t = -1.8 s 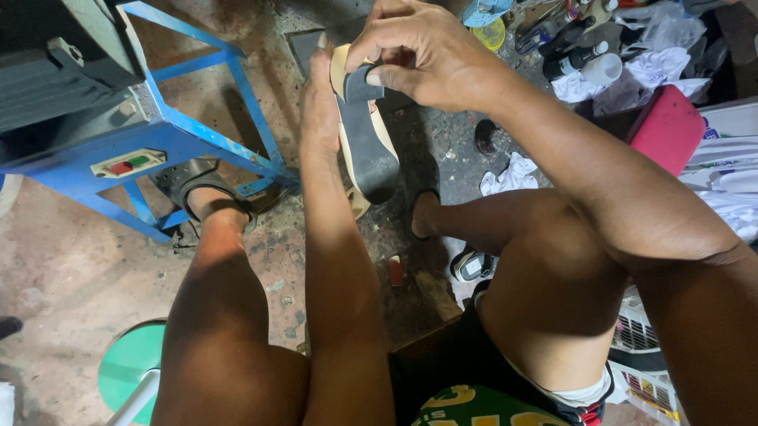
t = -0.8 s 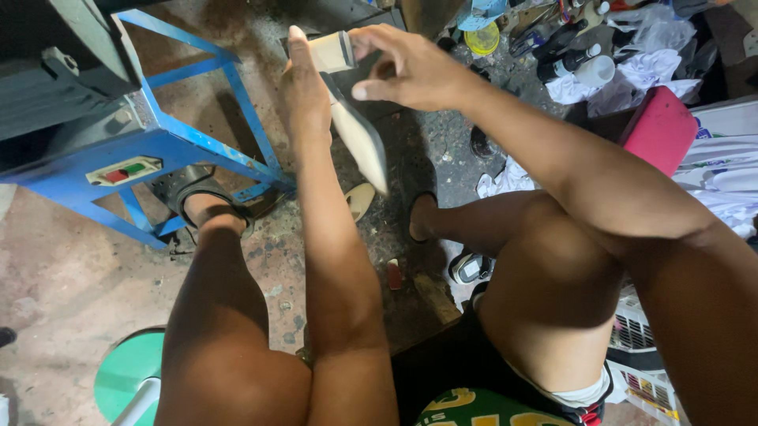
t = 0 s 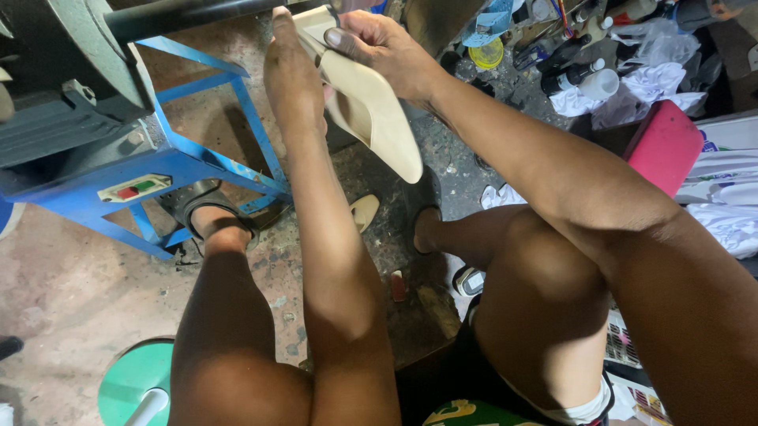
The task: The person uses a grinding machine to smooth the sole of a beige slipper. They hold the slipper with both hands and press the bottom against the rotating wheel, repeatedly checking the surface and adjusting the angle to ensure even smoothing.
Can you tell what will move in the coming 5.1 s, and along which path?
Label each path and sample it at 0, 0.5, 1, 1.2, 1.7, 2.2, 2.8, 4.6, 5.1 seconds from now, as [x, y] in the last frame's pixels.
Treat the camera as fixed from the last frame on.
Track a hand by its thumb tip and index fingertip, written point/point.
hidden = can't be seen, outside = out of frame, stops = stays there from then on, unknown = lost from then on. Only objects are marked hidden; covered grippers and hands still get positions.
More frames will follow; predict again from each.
beige block-heel slingback shoe: [355, 92] [360, 89] [360, 87] [361, 88] [365, 98] [365, 123] [439, 75] [406, 17] [404, 18]
left hand: [276, 14]/[312, 30] [277, 10]/[313, 23] [273, 12]/[312, 24] [273, 12]/[311, 22] [290, 35]/[325, 43] [288, 86]/[321, 74] [384, 110]/[365, 63] [405, 15]/[392, 8] [410, 18]/outside
right hand: [330, 37]/[331, 54] [332, 34]/[327, 50] [331, 33]/[332, 52] [333, 32]/[332, 51] [347, 48]/[337, 42] [393, 132]/[389, 123] [484, 28]/[470, 32] unknown

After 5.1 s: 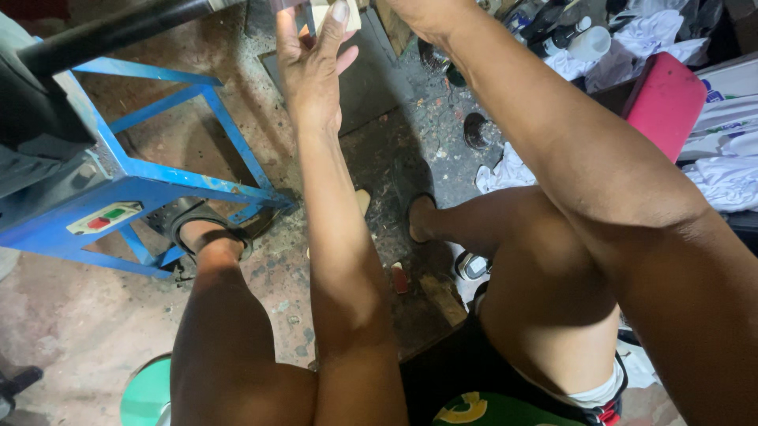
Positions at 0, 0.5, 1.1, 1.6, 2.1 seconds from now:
beige block-heel slingback shoe: [335, 13] [345, 12] outside [422, 9] [404, 13]
left hand: [338, 13]/outside [365, 30]/outside [438, 71]/[383, 17] [430, 112]/[413, 54] [412, 111]/[397, 52]

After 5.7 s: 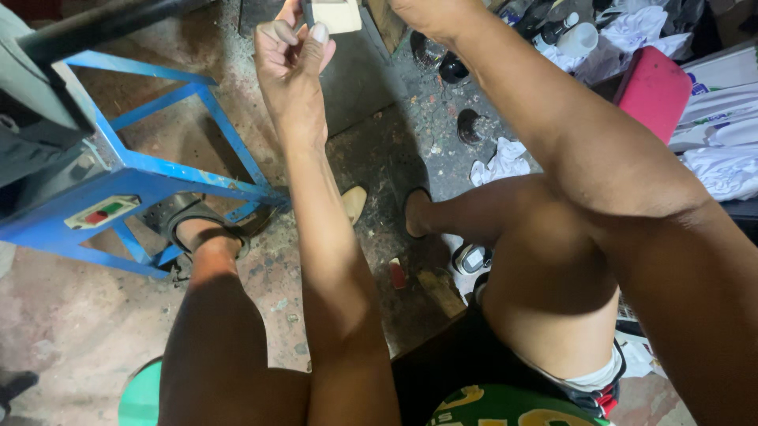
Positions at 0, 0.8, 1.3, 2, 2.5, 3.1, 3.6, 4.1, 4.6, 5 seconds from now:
beige block-heel slingback shoe: [335, 13] [610, 62] [624, 78] [620, 83] [497, 67] [440, 97] [396, 100] [398, 101] [427, 171] [428, 182]
left hand: [318, 32]/[296, 44] [566, 217]/[576, 187] [612, 218]/[603, 210] [591, 241]/[603, 165] [476, 167]/[468, 112] [378, 128]/[394, 108] [367, 148]/[375, 123] [413, 153]/[382, 123] [409, 157]/[396, 124] [390, 153]/[386, 106]

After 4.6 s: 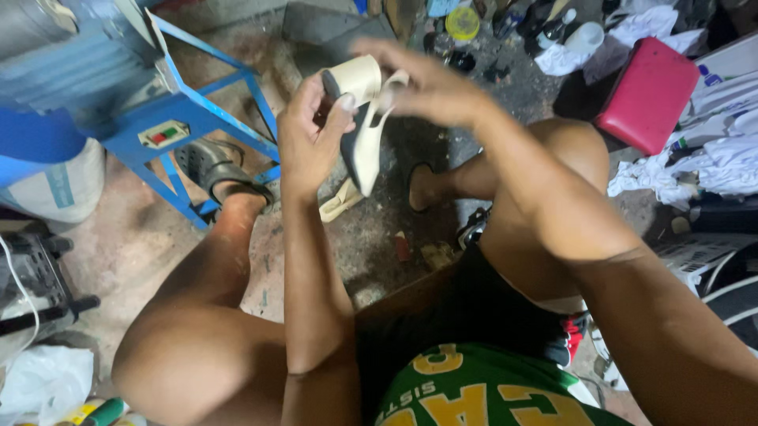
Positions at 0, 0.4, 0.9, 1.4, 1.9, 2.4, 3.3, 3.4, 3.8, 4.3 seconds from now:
beige block-heel slingback shoe: [365, 112] [369, 125] [365, 79] [328, 59] [335, 51] [344, 10] outside outside [381, 47] [377, 68]
left hand: [348, 98]/[339, 70] [331, 93]/[333, 57] [322, 57]/[327, 35] [299, 46]/[302, 25] [292, 44]/[291, 27] [302, 3]/outside outside outside [295, 30]/[317, 26] [320, 56]/[328, 53]
right hand: [375, 96]/[365, 45] [359, 94]/[356, 82] [348, 24]/[343, 46] [326, 4]/[326, 12] outside/[324, 12] outside outside outside [339, 1]/[339, 25] [338, 49]/[342, 39]

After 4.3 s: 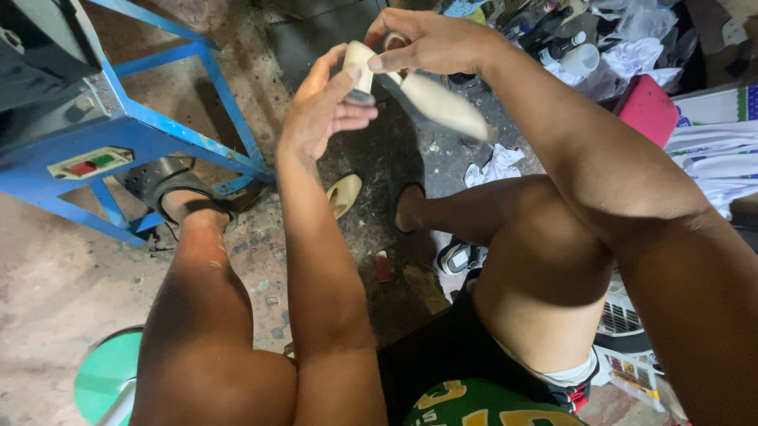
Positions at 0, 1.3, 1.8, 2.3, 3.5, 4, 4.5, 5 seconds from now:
beige block-heel slingback shoe: [412, 89] outside outside outside outside outside [321, 10] [509, 27]
left hand: [349, 68]/[351, 60] [248, 1]/outside outside outside outside outside [283, 41]/[311, 33] [414, 82]/[463, 83]
right hand: [374, 64]/[373, 48] [299, 6]/outside outside outside outside outside [360, 63]/[343, 49] [518, 79]/[464, 37]

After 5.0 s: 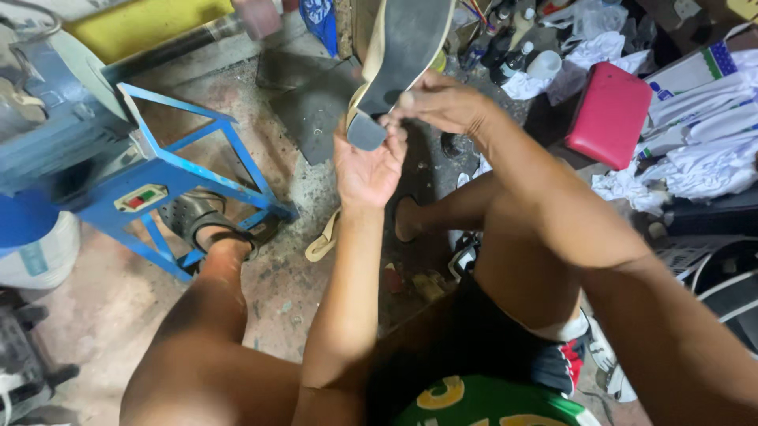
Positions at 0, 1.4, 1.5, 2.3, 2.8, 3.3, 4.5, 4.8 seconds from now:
beige block-heel slingback shoe: [397, 65] [418, 58] [416, 60] [397, 67] [319, 108] [245, 71] [227, 49] [225, 50]
left hand: [341, 118]/[378, 112] [419, 140]/[380, 107] [419, 141]/[379, 108] [376, 132]/[344, 106] [307, 138]/[326, 133] [245, 90]/[264, 80] [213, 52]/[218, 49] [213, 54]/[217, 48]
right hand: [401, 102]/[368, 78] [408, 47]/[388, 48] [408, 50]/[389, 50] [407, 48]/[374, 41] [346, 106]/[340, 110] [282, 105]/[272, 91] [249, 64]/[247, 68] [248, 63]/[245, 64]

